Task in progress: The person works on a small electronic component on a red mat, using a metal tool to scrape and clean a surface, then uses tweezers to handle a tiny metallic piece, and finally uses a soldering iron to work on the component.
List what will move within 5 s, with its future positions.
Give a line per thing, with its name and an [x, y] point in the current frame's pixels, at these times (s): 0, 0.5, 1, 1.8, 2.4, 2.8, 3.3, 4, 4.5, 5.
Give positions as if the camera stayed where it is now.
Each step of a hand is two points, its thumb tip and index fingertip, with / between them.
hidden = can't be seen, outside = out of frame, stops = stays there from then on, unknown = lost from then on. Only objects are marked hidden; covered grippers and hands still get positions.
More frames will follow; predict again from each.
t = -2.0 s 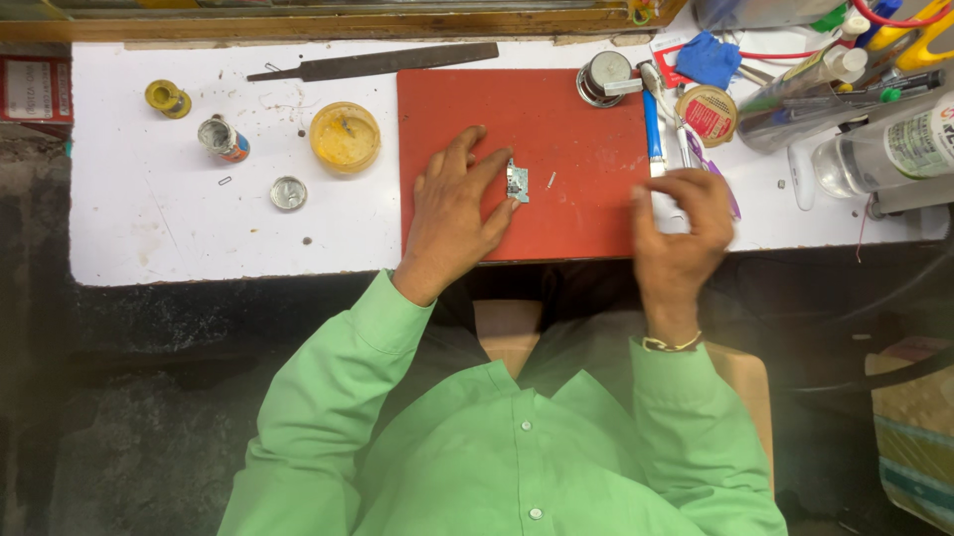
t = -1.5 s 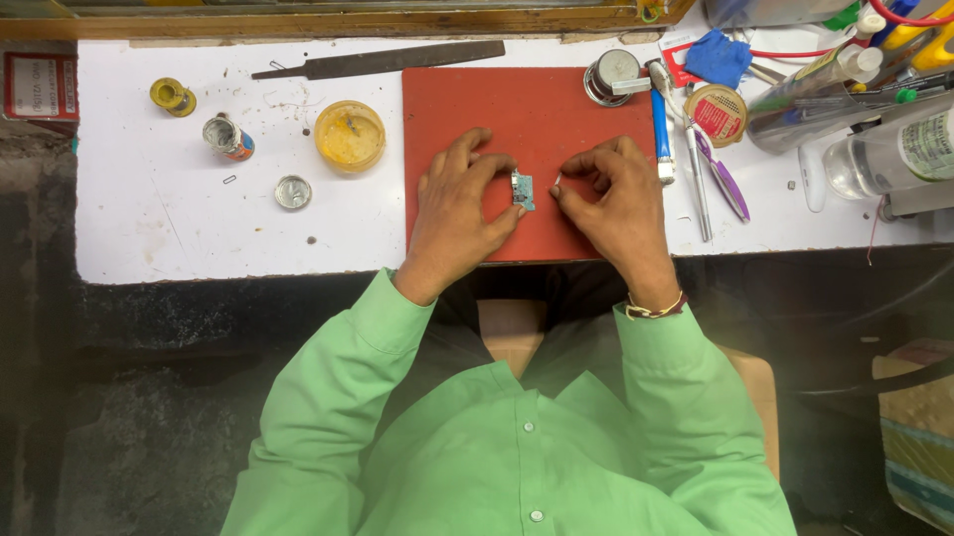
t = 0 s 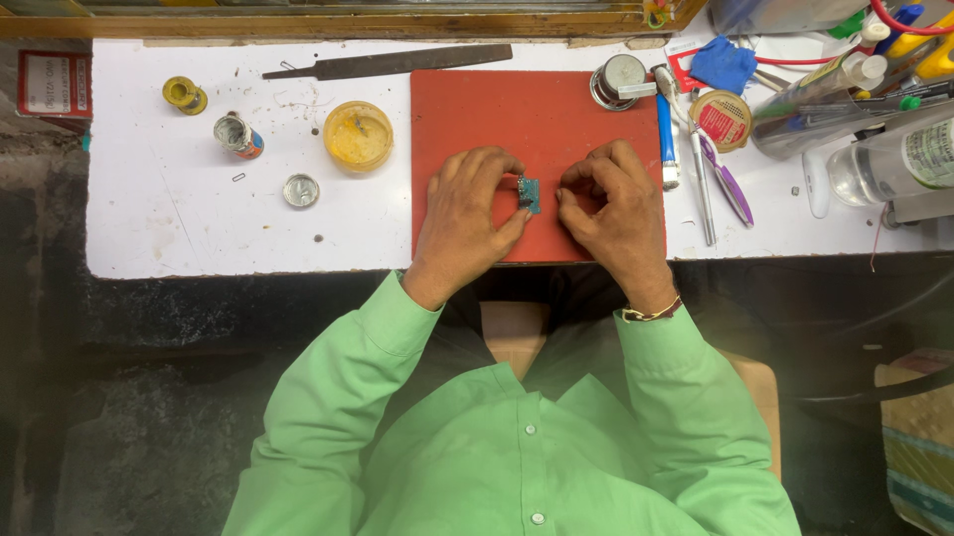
metal tweezers: hidden hidden hidden hidden hidden hidden hidden [690, 162] [626, 237] [590, 251]
purple and white toothbrush: [708, 150] [708, 150] [708, 150] [704, 139] [697, 97] [709, 80] [714, 81] [721, 130] stops
silver metal rod tool: [702, 188] [702, 188] [699, 169] [697, 154] hidden hidden hidden hidden [702, 183] [702, 183]
right hand: [561, 194]/[570, 182] [572, 178]/[576, 169] [687, 165]/[694, 162] [693, 183]/[708, 187] [683, 125]/[687, 110] [685, 110]/[685, 104] [670, 103]/[688, 102] [696, 168]/[717, 158] [614, 242]/[623, 224] [583, 250]/[594, 237]

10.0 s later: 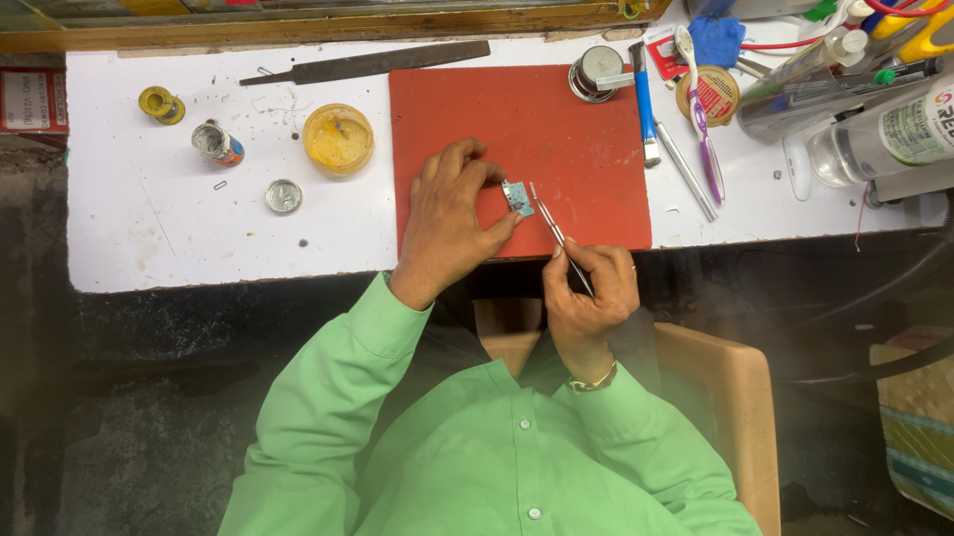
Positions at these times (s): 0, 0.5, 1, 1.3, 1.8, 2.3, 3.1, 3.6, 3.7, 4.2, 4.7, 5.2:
small blue-green circuit board: [517, 198] [517, 198] [517, 199] [518, 200] [522, 215] stops
metal tweezers: [563, 247] [559, 251] [559, 251] [560, 251] [624, 242] [624, 250] [588, 269] stops
left hand: [516, 218]/[497, 180] [515, 217]/[497, 180] [515, 216]/[497, 180] [516, 218]/[500, 181] [513, 236]/[506, 193] stops
right hand: [560, 248]/[569, 242] [551, 250]/[559, 244] [550, 247]/[559, 243] [554, 250]/[564, 243] [613, 240]/[625, 229] [602, 240]/[609, 228] [568, 256]/[573, 245] stops

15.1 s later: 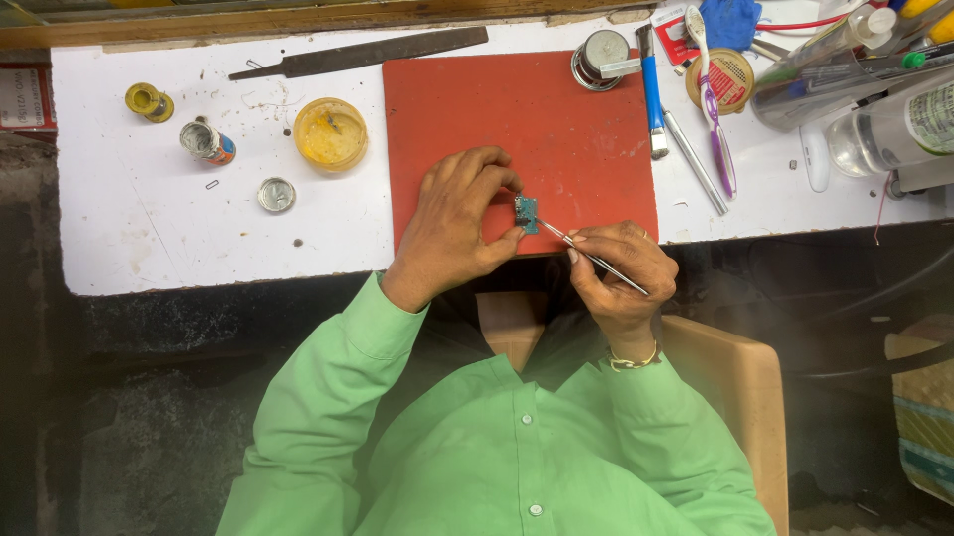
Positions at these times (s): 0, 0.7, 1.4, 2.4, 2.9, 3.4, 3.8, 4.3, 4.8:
small blue-green circuit board: [525, 214] [524, 213] [524, 206] [517, 180] [517, 180] [517, 180] [517, 180] [520, 194] [515, 186]
metal tweezers: [595, 259] [605, 257] [634, 281] [633, 333] [623, 341] [624, 335] [688, 267] [640, 168] [604, 207]
right hand: [575, 246]/[579, 237] [584, 245]/[591, 237] [617, 274]/[626, 264] [614, 325]/[617, 317] [603, 332]/[605, 324] [609, 327]/[608, 317] [671, 263]/[674, 248] [622, 170]/[624, 153] [592, 208]/[598, 194]

